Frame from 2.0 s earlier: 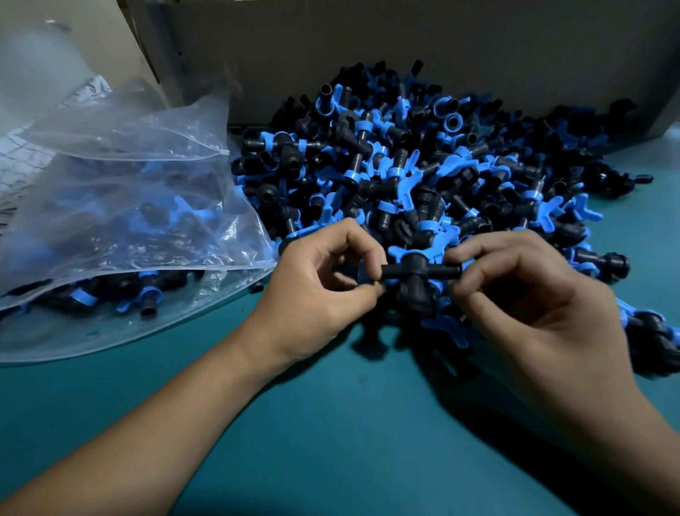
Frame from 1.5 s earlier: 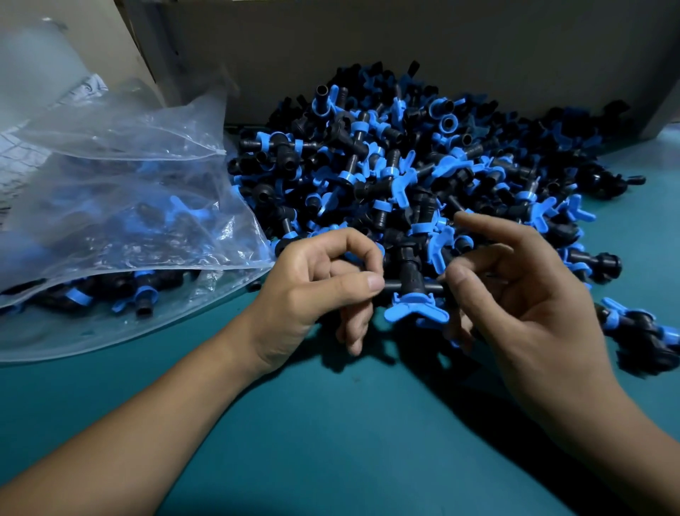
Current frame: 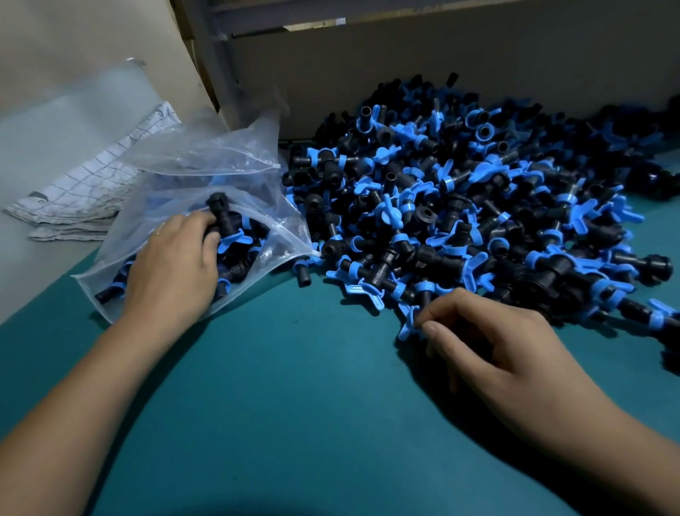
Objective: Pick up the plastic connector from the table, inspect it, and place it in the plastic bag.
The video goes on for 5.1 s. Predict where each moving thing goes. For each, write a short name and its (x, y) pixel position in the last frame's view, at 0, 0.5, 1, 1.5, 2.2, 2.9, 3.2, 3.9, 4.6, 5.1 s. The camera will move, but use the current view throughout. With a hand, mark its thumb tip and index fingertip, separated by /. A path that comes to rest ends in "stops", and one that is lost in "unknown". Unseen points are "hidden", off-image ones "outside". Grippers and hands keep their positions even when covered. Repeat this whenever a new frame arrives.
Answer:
black connector with blue handle: (220, 216) (214, 202) (194, 180) hidden hidden hidden hidden hidden hidden hidden
black connector with blue handle: (423, 315) (423, 315) (423, 315) (423, 315) (423, 315) (429, 323) (409, 307) (412, 285) (399, 296) (295, 250)
left hand: (211, 235)/(207, 225) (205, 230)/(201, 209) (191, 206)/(187, 204) (197, 225)/(192, 200) (158, 187)/(155, 210) (399, 320)/(415, 258) (416, 298)/(417, 290) (389, 288)/(391, 275) (369, 267)/(365, 257) unknown
right hand: (429, 328)/(425, 335) (431, 326)/(426, 333) (433, 325)/(425, 304) (430, 327)/(420, 327) (461, 301)/(453, 302) (440, 353)/(414, 298) (456, 334)/(405, 281) (459, 304)/(459, 283) (451, 293)/(455, 307) (438, 318)/(438, 325)

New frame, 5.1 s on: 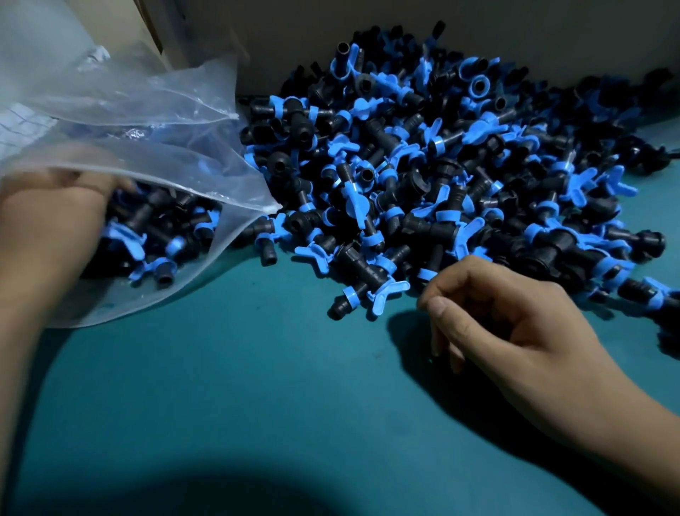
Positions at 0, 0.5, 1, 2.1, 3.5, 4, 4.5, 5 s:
black connector with blue handle: (252, 217) (149, 172) (124, 203) (124, 203) (124, 203) (124, 203) hidden hidden
black connector with blue handle: hidden (484, 280) (483, 288) (404, 283) (399, 297) (359, 302) (194, 275) (184, 187)
right hand: (435, 304)/(432, 313) (458, 273)/(459, 236) (453, 300)/(452, 265) (437, 286)/(445, 270) (448, 288)/(461, 339) (415, 316)/(406, 288) (441, 300)/(430, 299) (465, 269)/(489, 211)

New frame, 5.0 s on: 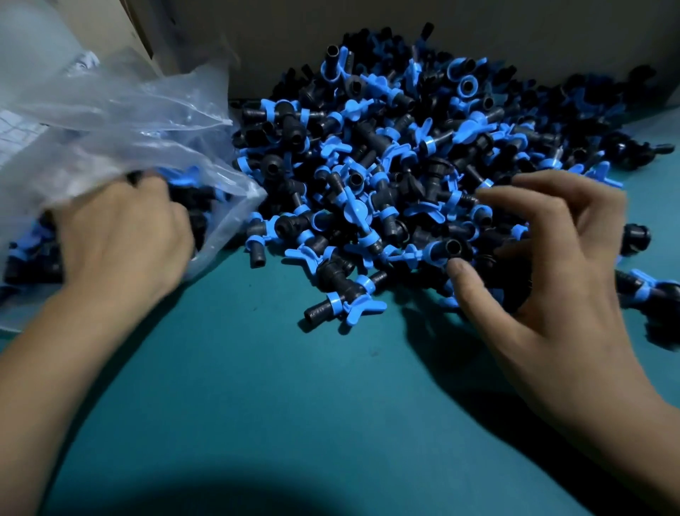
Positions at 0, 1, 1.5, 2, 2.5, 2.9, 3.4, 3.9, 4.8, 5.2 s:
black connector with blue handle: (178, 191) (183, 213) (186, 227) (186, 227) (186, 227) (186, 227) (186, 227) (186, 227) hidden hidden
black connector with blue handle: hidden (405, 366) (428, 315) (399, 287) (399, 284) (393, 280) (410, 298) (393, 280) (215, 248) hidden
left hand: (168, 196)/(151, 209) (269, 203)/(248, 235) (406, 307)/(383, 307) (357, 278)/(357, 260) (358, 305)/(353, 276) (355, 289)/(353, 266) (366, 281)/(342, 328) (341, 278)/(354, 262) (197, 228)/(210, 231) unknown
right hand: (457, 266)/(480, 208) (383, 365)/(373, 325) (403, 320)/(403, 266) (413, 309)/(411, 272) (435, 300)/(453, 267) (432, 301)/(436, 278) (471, 256)/(457, 321) (428, 313)/(439, 306) (409, 313)/(394, 276) (409, 323)/(400, 256)

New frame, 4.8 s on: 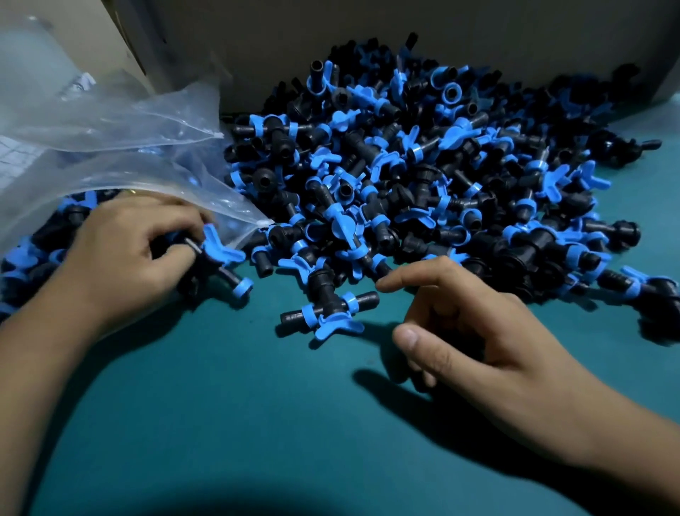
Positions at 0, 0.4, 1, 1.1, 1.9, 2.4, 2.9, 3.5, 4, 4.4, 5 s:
black connector with blue handle: (328, 304) (328, 304) (328, 304) (328, 304) (349, 328) (354, 323) (388, 309) (383, 337) (374, 287) (378, 281) (382, 282)
right hand: (398, 321)/(383, 284) (399, 331)/(387, 264) (431, 297)/(422, 256) (452, 275)/(446, 241) (397, 332)/(392, 303) (391, 339)/(374, 307) (414, 299)/(424, 317) (404, 322)/(414, 340) (403, 310)/(396, 277) (413, 299)/(407, 278) (420, 297)/(414, 270)

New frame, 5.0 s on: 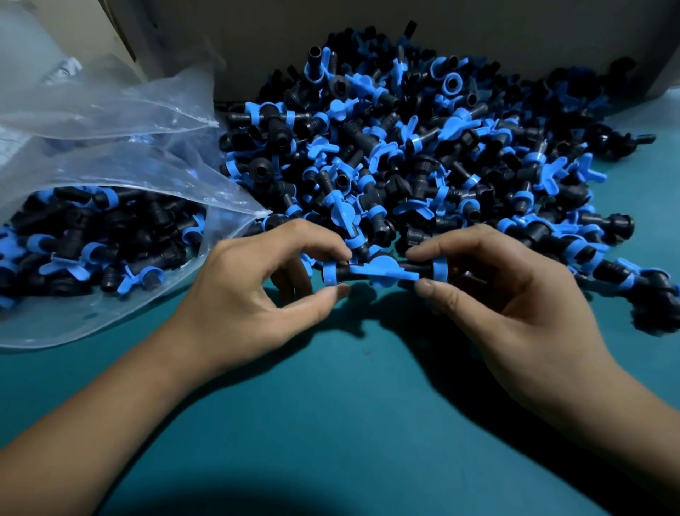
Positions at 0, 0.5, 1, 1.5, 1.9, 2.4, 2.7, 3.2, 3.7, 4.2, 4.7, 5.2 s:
black connector with blue handle: (382, 272) (373, 293) (368, 320) (320, 308) (221, 280) hidden hidden hidden hidden hidden hidden hidden
black connector with blue handle: hidden hidden (460, 278) (460, 278) (460, 278) (460, 278) (460, 278) (460, 278) (448, 287) (438, 286) (443, 310) (374, 297)
left hand: (341, 285)/(341, 256) (333, 288)/(324, 296) (329, 316)/(318, 359) (300, 292)/(317, 292) (201, 263)/(210, 269) unknown
right hand: (419, 288)/(414, 261) (409, 291)/(419, 302) (420, 296)/(451, 362) (379, 358)/(387, 349) (386, 351)/(391, 357) (389, 349)/(388, 351) (390, 347)/(384, 345) (420, 300)/(411, 294) (425, 296)/(446, 268) (405, 310)/(406, 309) (404, 307)/(411, 287) (398, 309)/(402, 279)

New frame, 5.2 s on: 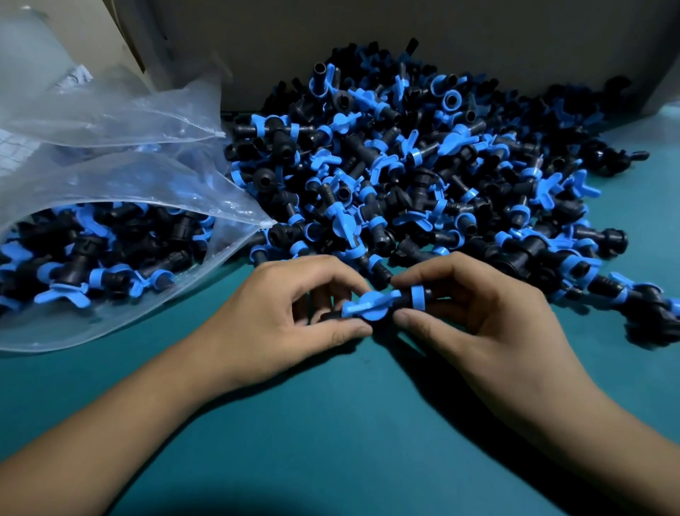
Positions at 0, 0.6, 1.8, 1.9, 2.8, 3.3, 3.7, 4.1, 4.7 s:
black connector with blue handle: (374, 306) (376, 286) (365, 308) (365, 297) hidden hidden hidden hidden (154, 242)
black connector with blue handle: hidden hidden (432, 264) (432, 264) (432, 264) (432, 264) (429, 263) (427, 263) (380, 297)
left hand: (365, 326)/(364, 297) (333, 282)/(333, 288) (324, 283)/(295, 332) (326, 282)/(319, 305) unknown
right hand: (397, 318)/(401, 289) (423, 281)/(427, 297) (413, 288)/(415, 341) (408, 296)/(415, 309) (397, 338)/(400, 333) (394, 335)/(399, 332) (405, 321)/(401, 304) (407, 319)/(397, 290) (414, 298)/(411, 284)

